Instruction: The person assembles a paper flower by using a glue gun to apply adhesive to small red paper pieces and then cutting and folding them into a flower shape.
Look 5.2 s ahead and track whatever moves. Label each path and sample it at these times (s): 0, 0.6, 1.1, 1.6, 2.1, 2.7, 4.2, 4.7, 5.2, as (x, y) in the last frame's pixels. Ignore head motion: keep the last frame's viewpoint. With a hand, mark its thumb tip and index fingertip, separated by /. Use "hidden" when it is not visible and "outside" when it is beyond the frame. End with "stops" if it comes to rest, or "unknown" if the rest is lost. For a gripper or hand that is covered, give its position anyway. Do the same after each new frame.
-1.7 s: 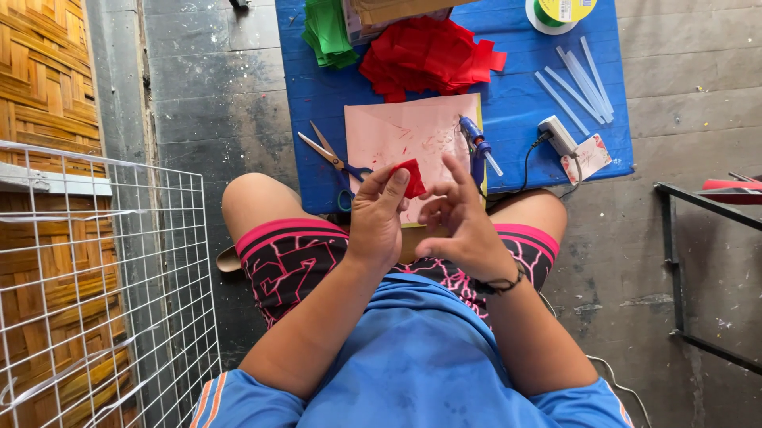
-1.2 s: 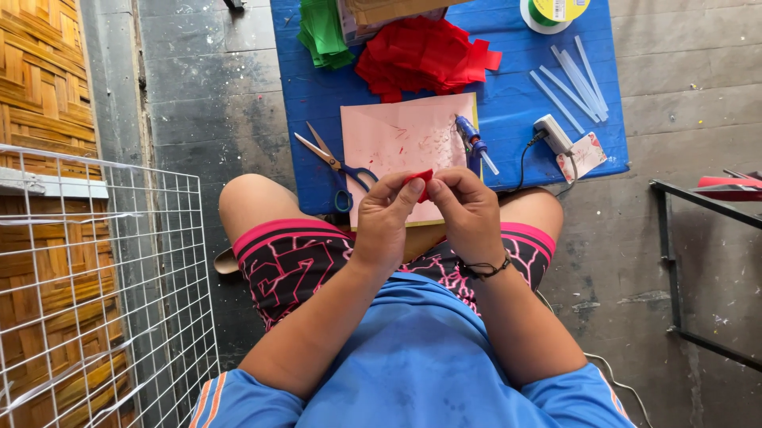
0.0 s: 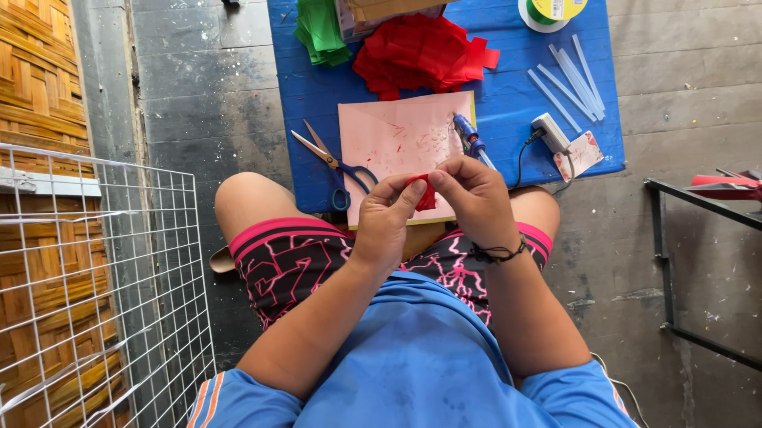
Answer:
folded red paper petal: (423, 191) (410, 182) (292, 179) (275, 189) (291, 186) (309, 183) (320, 184) (321, 188) (327, 193)
blue-handled scissors: (332, 163) (332, 163) (332, 163) (336, 159) (332, 206) (340, 210) (351, 211) stops
left hand: (420, 183)/(424, 171) (405, 175)/(408, 165) (297, 177)/(286, 171) (276, 186)/(266, 181) (304, 186)/(293, 174) (321, 189)/(303, 169) (333, 191)/(313, 167) (331, 192)/(323, 181) (331, 186)/(328, 185)
right hand: (432, 172)/(431, 175) (484, 156)/(469, 164) (372, 191)/(367, 161) (345, 183)/(352, 166) (366, 260)/(345, 203) (375, 268)/(353, 208) (371, 271)/(352, 207) (370, 260)/(356, 206) (367, 254)/(357, 207)

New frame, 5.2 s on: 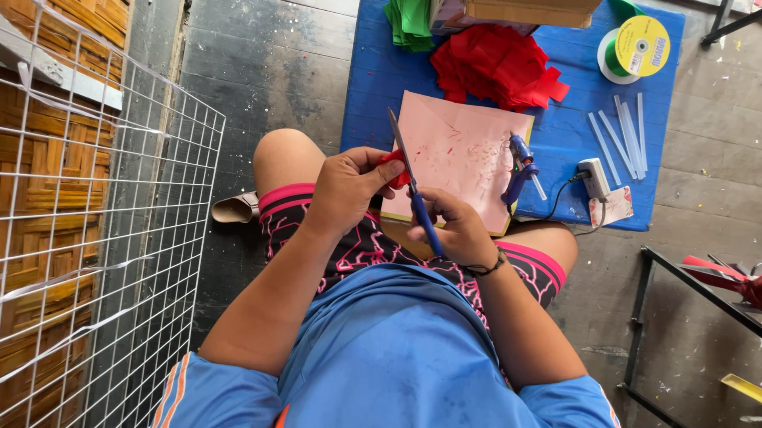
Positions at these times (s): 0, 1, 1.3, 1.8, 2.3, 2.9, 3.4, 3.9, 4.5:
folded red paper petal: (395, 168) (393, 165) (391, 164) (388, 163) (383, 162) (360, 162) (357, 161) (391, 161) (424, 132)
blue-handled scissors: (412, 187) (410, 188) (410, 188) (408, 186) (425, 176) (402, 178) (388, 155) (394, 149) (394, 149)
left hand: (405, 162)/(397, 160) (399, 162)/(391, 156) (398, 160)/(390, 156) (394, 159)/(387, 156) (389, 157)/(382, 154) (364, 157)/(359, 154) (352, 154)/(356, 149) (395, 159)/(393, 152) (430, 122)/(427, 122)
right hand: (408, 238)/(410, 191) (413, 248)/(407, 196) (409, 247)/(408, 196) (407, 243)/(407, 195) (418, 226)/(406, 179) (389, 226)/(397, 187) (399, 183)/(404, 172) (398, 171)/(395, 173) (441, 223)/(436, 224)

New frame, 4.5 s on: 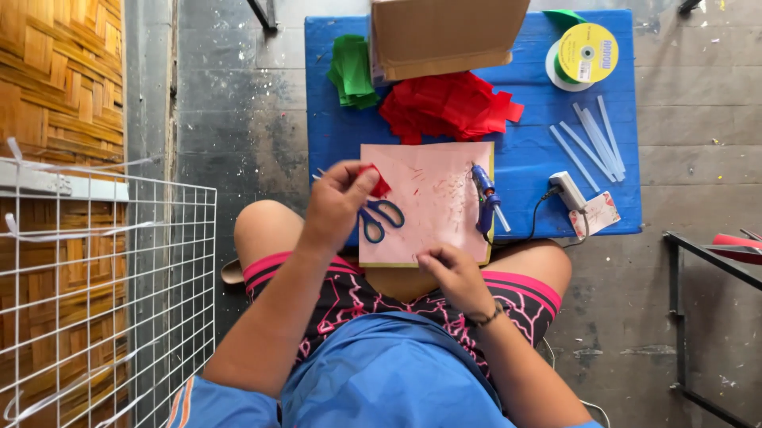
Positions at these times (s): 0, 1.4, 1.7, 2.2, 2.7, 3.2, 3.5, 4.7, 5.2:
left hand: (377, 172)/(377, 170) (430, 320)/(429, 314) (426, 329)/(422, 329) (429, 310)/(428, 314) (425, 336)/(425, 329) (420, 319)/(418, 321) (351, 247)/(354, 256) (400, 114)/(400, 105) (413, 65)/(410, 69)
right hand: (420, 255)/(417, 257) (427, 315)/(441, 283) (423, 329)/(436, 282) (427, 319)/(444, 273) (424, 330)/(437, 275) (424, 333)/(437, 273) (459, 308)/(467, 269) (537, 260)/(563, 257) (537, 260)/(562, 255)

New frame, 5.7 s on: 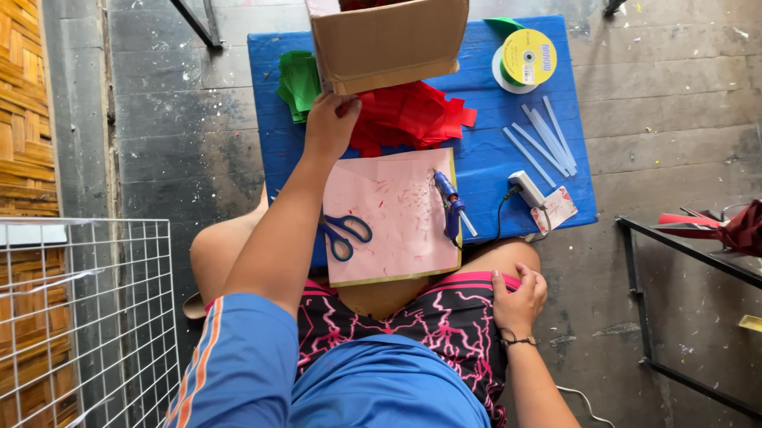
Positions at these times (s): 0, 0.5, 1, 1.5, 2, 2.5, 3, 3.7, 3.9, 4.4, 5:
red paper strip: hidden (373, 223) (372, 222) (382, 243) (374, 249) (364, 236) (373, 230) stops
blue glue gun: (449, 196) (449, 196) (449, 196) (449, 196) (449, 196) (449, 196) (449, 196) (449, 196) (449, 196) (453, 213) (403, 238)
left hand: (360, 102)/(357, 98) (378, 244)/(375, 235) (345, 252)/(352, 219) (381, 243)/(380, 241) (377, 269)/(377, 268) (361, 246)/(358, 243) (366, 236)/(367, 228) (372, 243)/(363, 219) (371, 244)/(367, 219) (372, 247)/(365, 217) (375, 249)/(369, 217)
right hand: (495, 274)/(518, 266) (497, 280)/(520, 271) (498, 281)/(520, 272) (473, 290)/(484, 277) (389, 274)/(387, 264) (379, 250)/(378, 244) (377, 249)/(374, 245) (391, 255)/(386, 246) (434, 266)/(432, 260) (447, 226)/(472, 215) (417, 257)/(413, 254)

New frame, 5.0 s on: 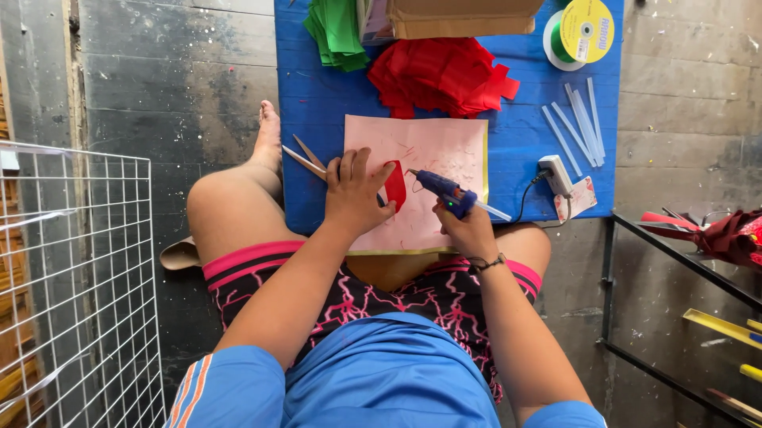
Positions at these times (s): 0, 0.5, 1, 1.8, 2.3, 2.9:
blue glue gun: (443, 189) (427, 186) (425, 185) (429, 194) (429, 204) (427, 216)
right hand: (439, 214)/(436, 210) (423, 201)/(429, 211) (419, 197)/(431, 207) (423, 204)/(437, 213) (423, 215)/(440, 225) (424, 228)/(440, 227)

